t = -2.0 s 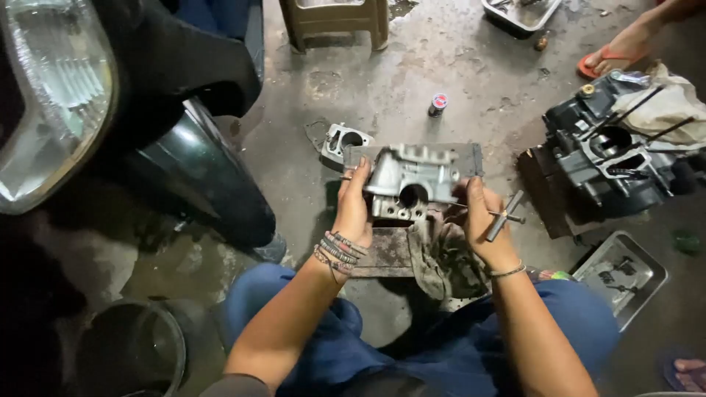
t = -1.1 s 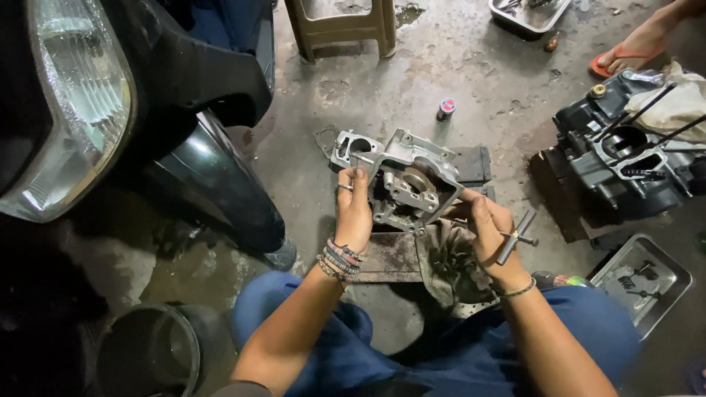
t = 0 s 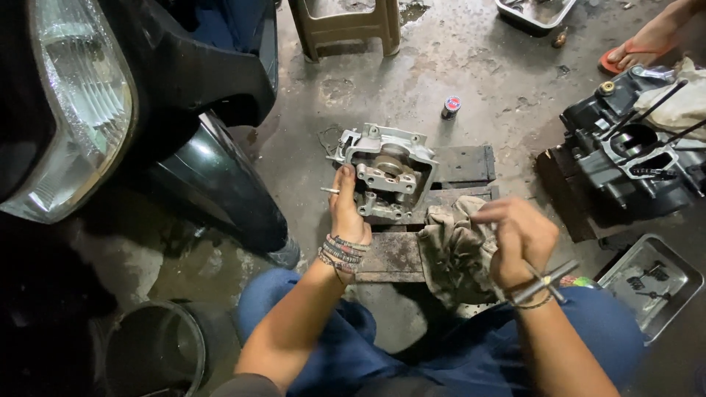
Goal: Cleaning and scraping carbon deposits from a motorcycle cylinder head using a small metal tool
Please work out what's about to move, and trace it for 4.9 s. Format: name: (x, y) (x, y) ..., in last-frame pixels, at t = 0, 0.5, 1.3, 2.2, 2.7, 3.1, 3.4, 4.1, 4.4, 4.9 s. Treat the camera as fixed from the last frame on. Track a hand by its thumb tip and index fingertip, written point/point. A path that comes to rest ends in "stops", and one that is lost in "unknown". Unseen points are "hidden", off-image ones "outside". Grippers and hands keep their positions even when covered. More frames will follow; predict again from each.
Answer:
silver motorcycle cylinder head: (387, 174) (403, 176) (403, 173) (401, 170) (401, 170) (404, 169) (405, 171) (404, 170) (403, 170) (409, 168)
T-handle metal scraping tool: (527, 267) (453, 254) (458, 229) (432, 227) (437, 222) (435, 226) (436, 225) (432, 218) (436, 222) (439, 228)
left hand: (344, 167)/(350, 163) (383, 168)/(370, 157) (383, 162)/(370, 161) (385, 160)/(370, 160) (391, 165)/(374, 157) (396, 165)/(378, 155) (394, 166)/(376, 156) (397, 167)/(376, 155) (392, 165)/(375, 157) (404, 172)/(387, 155)
right hand: (504, 218)/(471, 219) (428, 227)/(431, 231) (437, 207)/(427, 206) (422, 210)/(415, 208) (422, 207)/(418, 206) (421, 208)/(419, 206) (423, 205)/(419, 201) (418, 203)/(413, 202) (424, 203)/(417, 201) (419, 211)/(414, 207)

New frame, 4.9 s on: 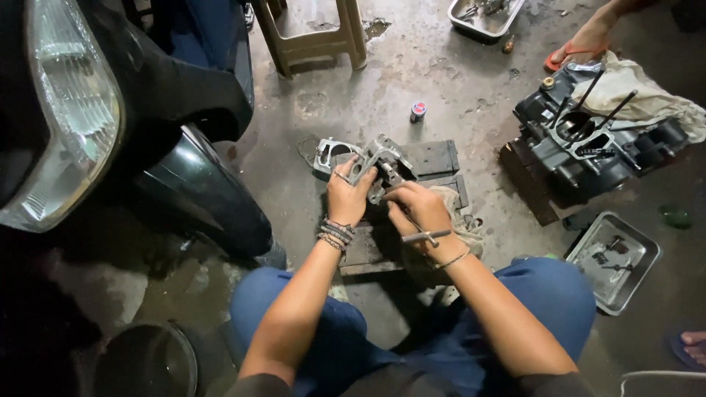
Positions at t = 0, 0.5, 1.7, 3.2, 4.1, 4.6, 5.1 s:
T-handle metal scraping tool: (413, 219) (414, 214) (415, 212) (417, 216) (424, 220) (428, 216) (416, 226)
left hand: (376, 172)/(359, 159) (355, 162)/(347, 164) (364, 164)/(353, 161) (369, 173)/(354, 165) (369, 175)/(356, 167) (373, 176)/(359, 167) (363, 173)/(355, 167)
right hand: (392, 206)/(387, 202) (394, 200)/(388, 197) (394, 200)/(386, 196) (401, 198)/(391, 194) (404, 203)/(394, 201) (409, 196)/(398, 193) (397, 208)/(390, 202)

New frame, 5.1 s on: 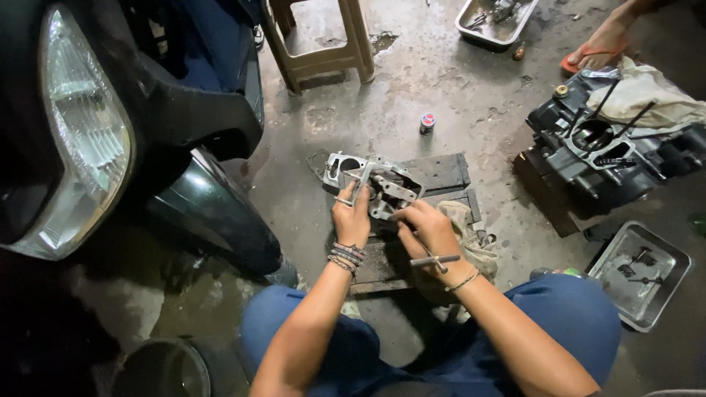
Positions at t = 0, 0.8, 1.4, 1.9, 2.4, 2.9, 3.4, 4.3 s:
T-handle metal scraping tool: (420, 243) (423, 232) (425, 233) (417, 241) (426, 233) (437, 225) (439, 230) (424, 232)
left hand: (366, 189)/(359, 182) (365, 187)/(356, 182) (368, 186)/(359, 181) (349, 182)/(359, 176) (356, 183)/(362, 180) (348, 189)/(364, 181) (348, 191)/(365, 182) (364, 193)/(365, 178)
right hand: (401, 225)/(393, 219) (404, 211)/(390, 209) (400, 214)/(388, 212) (396, 217)/(384, 214) (406, 207)/(393, 203) (411, 210)/(402, 204) (413, 214)/(405, 209) (401, 219)/(393, 216)

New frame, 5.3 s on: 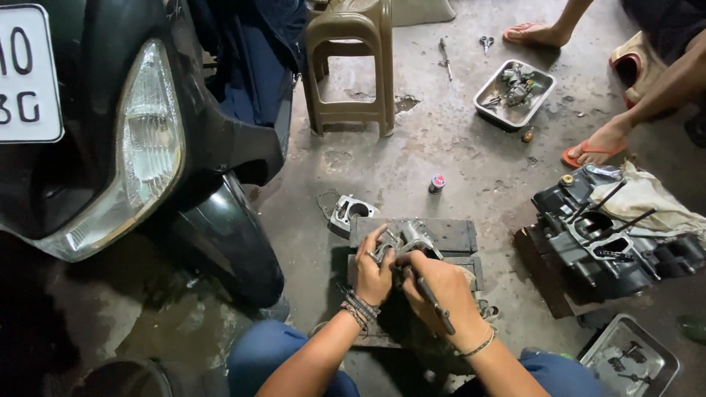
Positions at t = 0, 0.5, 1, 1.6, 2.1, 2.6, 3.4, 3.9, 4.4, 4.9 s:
silver motorcycle cylinder head: (407, 251) (406, 249) (406, 249) (403, 249) (408, 251) (404, 250) (405, 251) (406, 250) (404, 247) (390, 240)
T-handle metal scraping tool: (425, 289) (426, 291) (428, 288) (426, 286) (428, 287) (429, 282) (448, 286) (449, 282) (444, 282) (527, 267)
left hand: (392, 251)/(386, 227) (389, 248)/(386, 225) (389, 247)/(386, 226) (389, 248)/(386, 226) (389, 248)/(387, 226) (389, 250)/(388, 228) (370, 242)/(385, 228) (373, 240)/(387, 228) (372, 238)/(380, 227) (361, 223)/(361, 212)
right hand: (411, 279)/(405, 264) (408, 274)/(403, 259) (410, 272)/(404, 256) (408, 267)/(405, 257) (411, 268)/(403, 259) (408, 266)/(402, 257) (424, 261)/(414, 252) (423, 257)/(412, 249) (418, 256)/(407, 249) (512, 239)/(499, 235)

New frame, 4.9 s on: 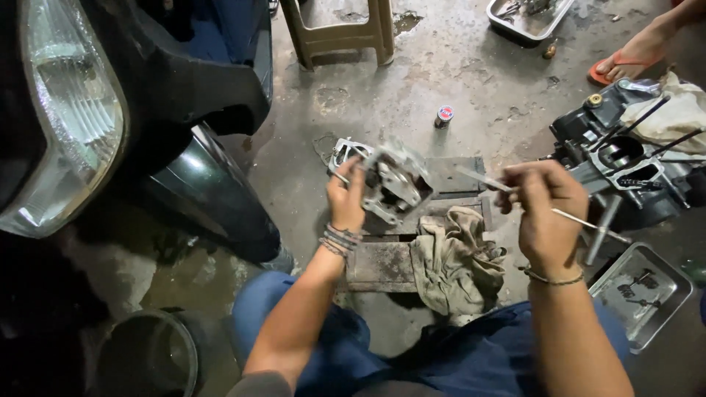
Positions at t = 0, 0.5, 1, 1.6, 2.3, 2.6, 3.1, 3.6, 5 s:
silver motorcycle cylinder head: (393, 185) (360, 176) (364, 179) (373, 181) (389, 157) (370, 155) (363, 154) (357, 152) (425, 197)
T-handle metal scraping tool: (543, 206) (516, 210) (483, 262) (441, 291) (413, 279) (415, 273) (408, 268) (437, 259) (502, 200)
left hand: (360, 170)/(360, 157) (303, 171)/(333, 153) (303, 173)/(332, 160) (312, 169)/(336, 156) (322, 150)/(346, 136) (307, 152)/(330, 139) (301, 151)/(322, 139) (295, 149)/(314, 136) (369, 162)/(401, 143)
right hand: (527, 176)/(512, 172) (486, 205)/(486, 189) (465, 250)/(464, 248) (420, 269)/(418, 262) (377, 257)/(372, 230) (388, 261)/(382, 251) (375, 255)/(370, 242) (406, 246)/(398, 239) (500, 169)/(483, 165)

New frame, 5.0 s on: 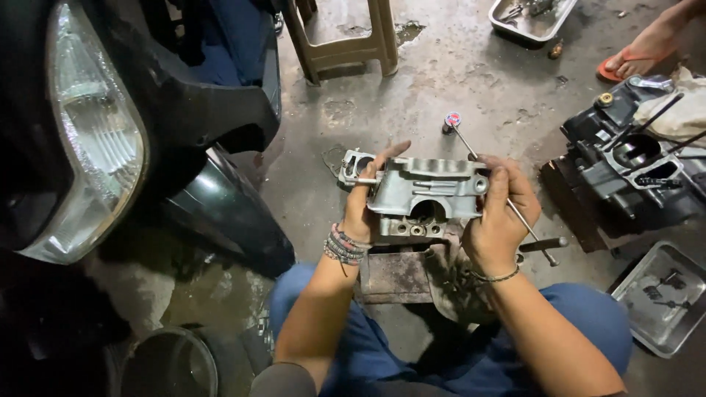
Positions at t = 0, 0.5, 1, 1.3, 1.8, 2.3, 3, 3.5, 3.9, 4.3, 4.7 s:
silver motorcycle cylinder head: (427, 198) (412, 201) (396, 229) (382, 258) (373, 260) (376, 273) (342, 278) stops
T-handle metal scraping tool: (505, 198) (494, 198) (450, 197) (419, 219) (395, 229) (377, 231) (452, 255) (390, 288) (384, 280) (383, 286) (389, 283)
left hand: (369, 165)/(401, 145) (360, 181)/(368, 164) (346, 219)/(357, 196) (340, 254)/(341, 226) (342, 276)/(336, 261) (363, 257)/(339, 218) (333, 288)/(307, 261) (349, 300)/(308, 263) (342, 292)/(308, 259) (340, 295)/(312, 258) (344, 290)/(314, 256)
right hand: (502, 167)/(484, 164) (476, 169)/(457, 167) (429, 174)/(415, 184) (396, 202)/(388, 211) (367, 218)/(370, 228) (349, 226)/(357, 233) (419, 254)/(420, 245) (366, 276)/(372, 276) (369, 275)/(376, 274) (370, 280)/(377, 276) (370, 287)/(377, 279)

